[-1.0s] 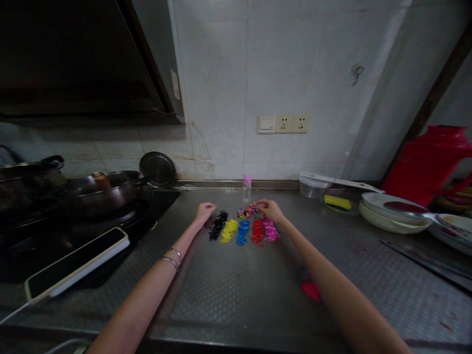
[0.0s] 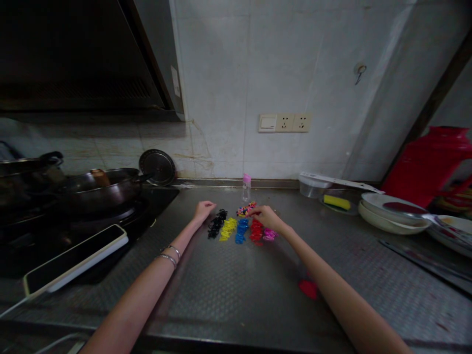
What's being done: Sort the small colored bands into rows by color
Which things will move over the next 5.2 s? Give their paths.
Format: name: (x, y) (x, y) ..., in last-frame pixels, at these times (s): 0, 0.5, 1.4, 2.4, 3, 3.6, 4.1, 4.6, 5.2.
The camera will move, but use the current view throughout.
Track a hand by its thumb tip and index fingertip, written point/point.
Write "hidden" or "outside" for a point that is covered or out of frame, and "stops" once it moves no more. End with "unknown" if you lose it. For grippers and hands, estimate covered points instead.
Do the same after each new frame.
small black band: hidden hidden (241, 208) (251, 206) (244, 213) (240, 210) hidden hidden hidden
left hand: (216, 205)/(216, 207) (218, 204)/(218, 207) (239, 208)/(240, 210) (248, 208)/(252, 210) (242, 218)/(244, 219) (240, 209)/(241, 210) (211, 196)/(213, 203) stops
right hand: (254, 216)/(247, 217) (267, 209)/(260, 208) (267, 208)/(263, 203) (252, 213)/(250, 203) (254, 211)/(251, 206) (256, 211)/(255, 208) (255, 214)/(252, 213) (242, 213)/(238, 212) (244, 215)/(238, 216)

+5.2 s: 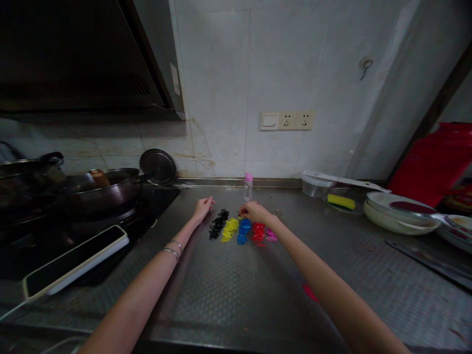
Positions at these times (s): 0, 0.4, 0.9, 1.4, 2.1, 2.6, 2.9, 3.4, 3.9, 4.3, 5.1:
small black band: hidden hidden hidden hidden hidden (247, 211) (247, 210) (245, 202) (242, 202) (250, 215) (221, 202)
left hand: (212, 197)/(215, 204) (213, 197)/(215, 204) (213, 198)/(215, 204) (214, 200)/(216, 205) (240, 210)/(242, 211) (246, 213)/(246, 214) (245, 213)/(246, 213) (244, 201)/(245, 202) (241, 200)/(242, 202) (248, 218)/(249, 221) (221, 197)/(221, 204)
right hand: (246, 215)/(240, 216) (244, 214)/(238, 214) (247, 213)/(242, 211) (275, 210)/(271, 209) (276, 214)/(272, 212) stops

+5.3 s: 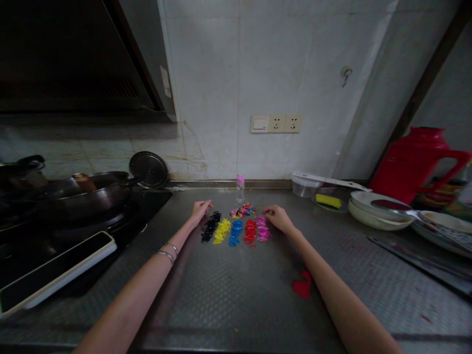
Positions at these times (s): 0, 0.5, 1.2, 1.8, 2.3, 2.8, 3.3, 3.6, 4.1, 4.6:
small red band: hidden hidden (252, 206) (253, 204) (254, 205) (254, 204) (253, 203) (254, 203) (250, 202) (236, 214)
right hand: (268, 215)/(264, 213) (257, 208)/(254, 209) (253, 210)/(249, 208) (255, 205)/(252, 206) (256, 205)/(253, 206) (256, 202)/(254, 204) (256, 203)/(253, 203) (255, 200)/(252, 200) (251, 202)/(249, 202) (241, 217)/(238, 220)

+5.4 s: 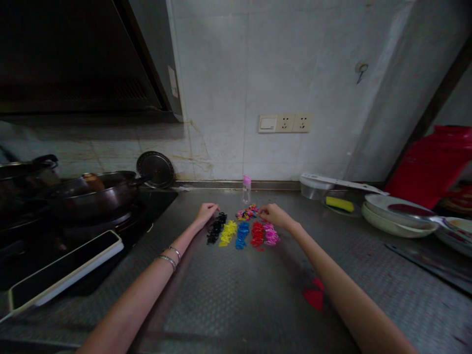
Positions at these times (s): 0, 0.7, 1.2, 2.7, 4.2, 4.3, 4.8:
left hand: (219, 205)/(220, 211) (239, 221)/(241, 222) (241, 218)/(242, 219) (231, 219)/(232, 220) (218, 205)/(217, 208) stops
right hand: (262, 215)/(259, 218) (271, 214)/(268, 216) (270, 215)/(267, 217) (269, 217)/(266, 217) (239, 213)/(237, 212) (240, 215)/(235, 212) (245, 215)/(240, 213)

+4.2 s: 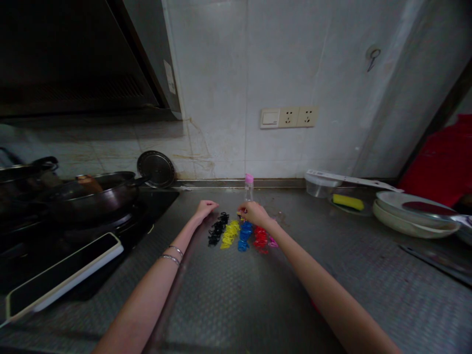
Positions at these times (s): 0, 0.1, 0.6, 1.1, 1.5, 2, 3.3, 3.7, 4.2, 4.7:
small black band: hidden hidden hidden hidden (244, 215) (244, 203) (218, 212) hidden hidden hidden
small yellow band: hidden hidden hidden hidden hidden hidden hidden (263, 212) (263, 208) (236, 220)
left hand: (219, 205)/(218, 207) (220, 205)/(218, 207) (219, 205)/(218, 208) (240, 212)/(240, 213) (242, 220)/(244, 220) (243, 202)/(244, 204) (218, 210)/(218, 211) stops
right hand: (242, 213)/(239, 212) (242, 215)/(237, 212) (247, 215)/(242, 213) (271, 214)/(266, 212) stops

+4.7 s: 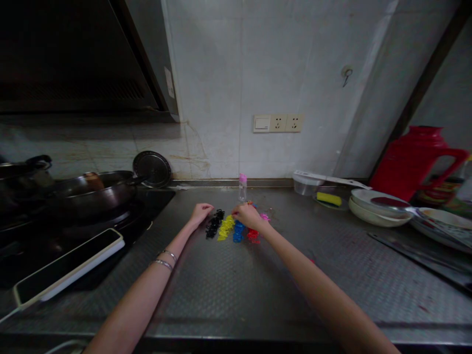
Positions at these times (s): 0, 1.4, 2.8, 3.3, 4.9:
left hand: (214, 208)/(215, 209) (227, 206)/(226, 206) (242, 209)/(242, 210) (245, 205)/(243, 208) unknown
right hand: (235, 215)/(233, 215) (272, 217)/(270, 220) (271, 217)/(270, 221) (261, 207)/(258, 206) (249, 207)/(246, 207)

